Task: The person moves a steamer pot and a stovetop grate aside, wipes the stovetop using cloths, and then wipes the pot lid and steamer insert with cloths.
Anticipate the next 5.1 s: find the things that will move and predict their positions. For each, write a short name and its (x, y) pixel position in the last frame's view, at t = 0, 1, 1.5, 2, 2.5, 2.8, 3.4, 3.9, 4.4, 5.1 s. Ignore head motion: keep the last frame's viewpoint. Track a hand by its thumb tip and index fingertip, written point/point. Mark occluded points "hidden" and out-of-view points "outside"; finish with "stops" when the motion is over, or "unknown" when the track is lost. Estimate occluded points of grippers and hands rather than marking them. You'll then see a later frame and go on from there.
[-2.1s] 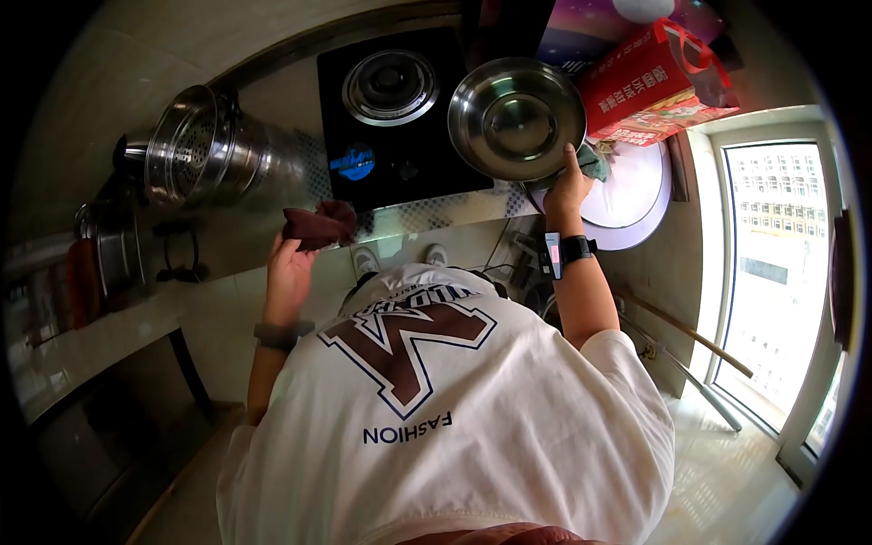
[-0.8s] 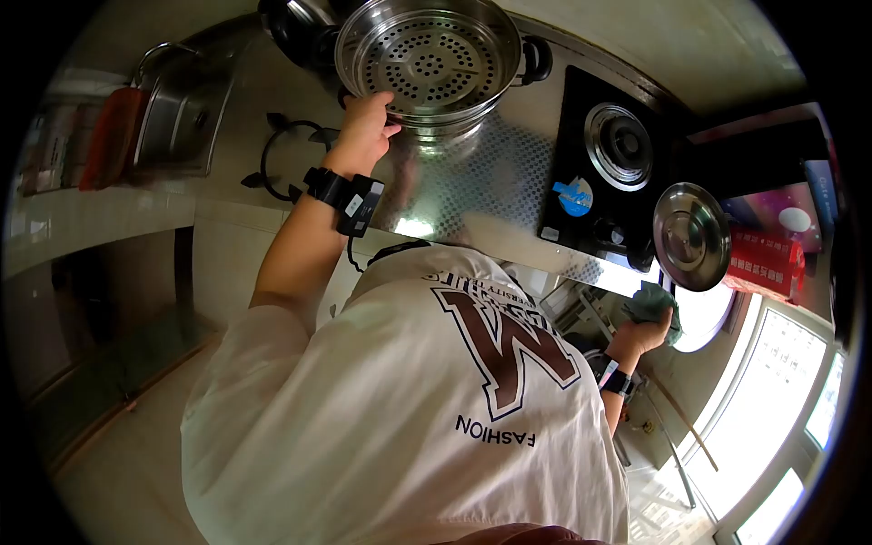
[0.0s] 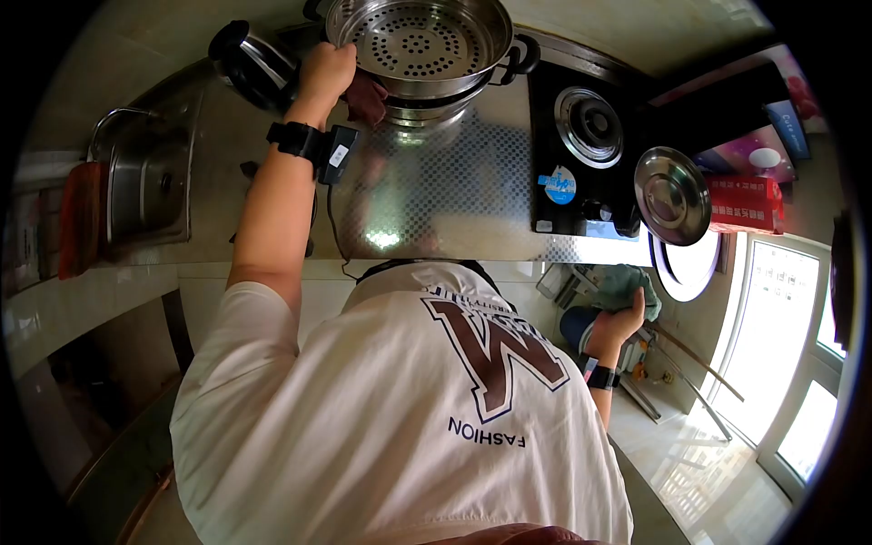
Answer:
perforated steel steamer insert: (418, 38) (579, 191) (545, 166) (535, 172) (536, 160) (539, 171) (544, 168) (549, 193) (547, 180) (538, 176)
dark brown cloth: (365, 99) (464, 176) (544, 235) (488, 109) (526, 245) (491, 117) (491, 168) (579, 255) (487, 161) (468, 162)
green cloth: (624, 289) (674, 237) (611, 202) (592, 195) (593, 199) (597, 206) (630, 183) (632, 203) (627, 189) (620, 189)
left hand: (348, 49)/(342, 63) (485, 172)/(476, 161) (525, 267)/(551, 244) (482, 154)/(499, 131) (511, 243)/(522, 236) (499, 174)/(500, 148) (479, 216)/(500, 206) (564, 285)/(597, 256) (483, 241)/(491, 204) (461, 234)/(484, 213)
right hand: (640, 290)/(633, 278) (637, 243)/(640, 219) (565, 212)/(600, 188) (553, 219)/(601, 189) (550, 220)/(597, 191) (554, 230)/(595, 192) (610, 195)/(610, 171) (601, 220)/(633, 202) (593, 206)/(610, 185) (586, 206)/(600, 185)

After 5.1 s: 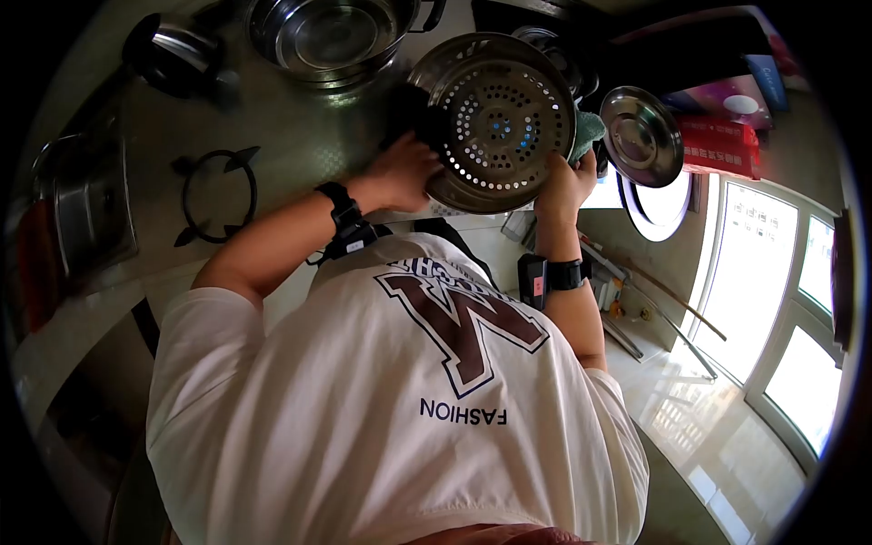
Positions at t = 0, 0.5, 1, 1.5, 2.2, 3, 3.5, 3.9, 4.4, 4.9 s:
perforated steel steamer insert: (493, 123) (481, 113) (483, 111) (480, 115) (486, 123) (475, 124) (458, 138) (485, 136) (479, 127) (492, 126)
dark brown cloth: (413, 116) (416, 114) (453, 165) (405, 81) (423, 117) (514, 101) (510, 116) (432, 92) (506, 149) (409, 168)
green cloth: (587, 132) (580, 112) (579, 147) (575, 130) (584, 139) (576, 145) (560, 163) (583, 151) (576, 137) (586, 145)
left hand: (413, 194)/(436, 168) (413, 178)/(427, 141) (504, 198)/(499, 192) (400, 137)/(428, 112) (408, 149)/(438, 136) (525, 163)/(546, 126) (512, 193)/(527, 155) (433, 130)/(451, 105) (485, 157)/(499, 159) (396, 134)/(396, 138)
right hand: (550, 153)/(564, 129) (537, 140)/(555, 110) (514, 154)/(558, 134) (522, 156)/(551, 120) (526, 168)/(568, 127) (520, 186)/(561, 138) (508, 196)/(538, 154) (526, 181)/(552, 141) (532, 179)/(566, 129) (533, 172)/(563, 132)

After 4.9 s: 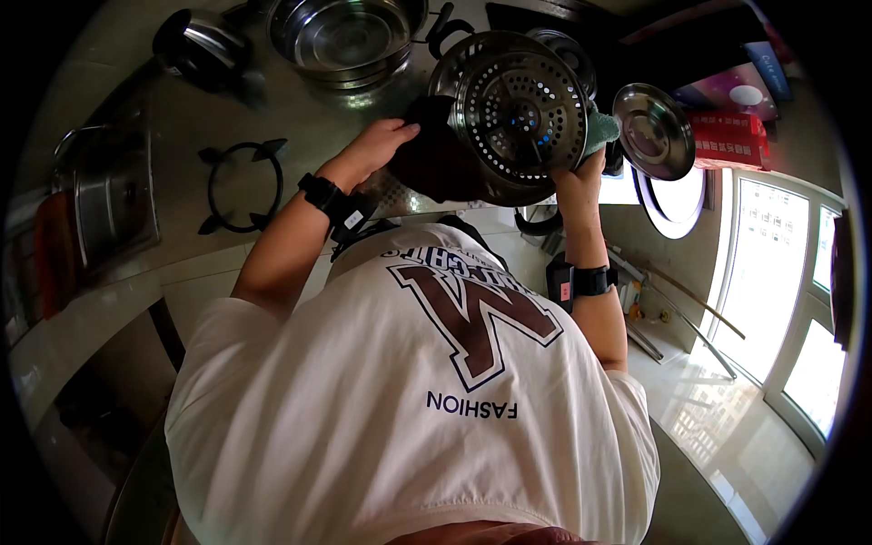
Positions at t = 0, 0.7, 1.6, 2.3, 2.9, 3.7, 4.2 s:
perforated steel steamer insert: (511, 116) (505, 115) (495, 116) (494, 119) (497, 109) (561, 128) (541, 139)
dark brown cloth: (433, 157) (399, 165) (453, 136) (448, 149) (512, 185) (522, 174) (461, 133)
green cloth: (599, 131) (599, 128) (589, 130) (587, 123) (580, 119) (620, 190) (623, 166)
left hand: (421, 124)/(420, 130) (396, 129)/(409, 148) (454, 175)/(468, 161) (434, 186)/(465, 164) (502, 222)/(532, 188) (553, 206)/(554, 194) (477, 181)/(489, 153)
right hand: (551, 158)/(577, 120) (552, 154)/(575, 113) (536, 157)/(566, 122) (537, 156)/(565, 118) (549, 166)/(582, 122) (619, 211)/(610, 166) (581, 176)/(598, 149)

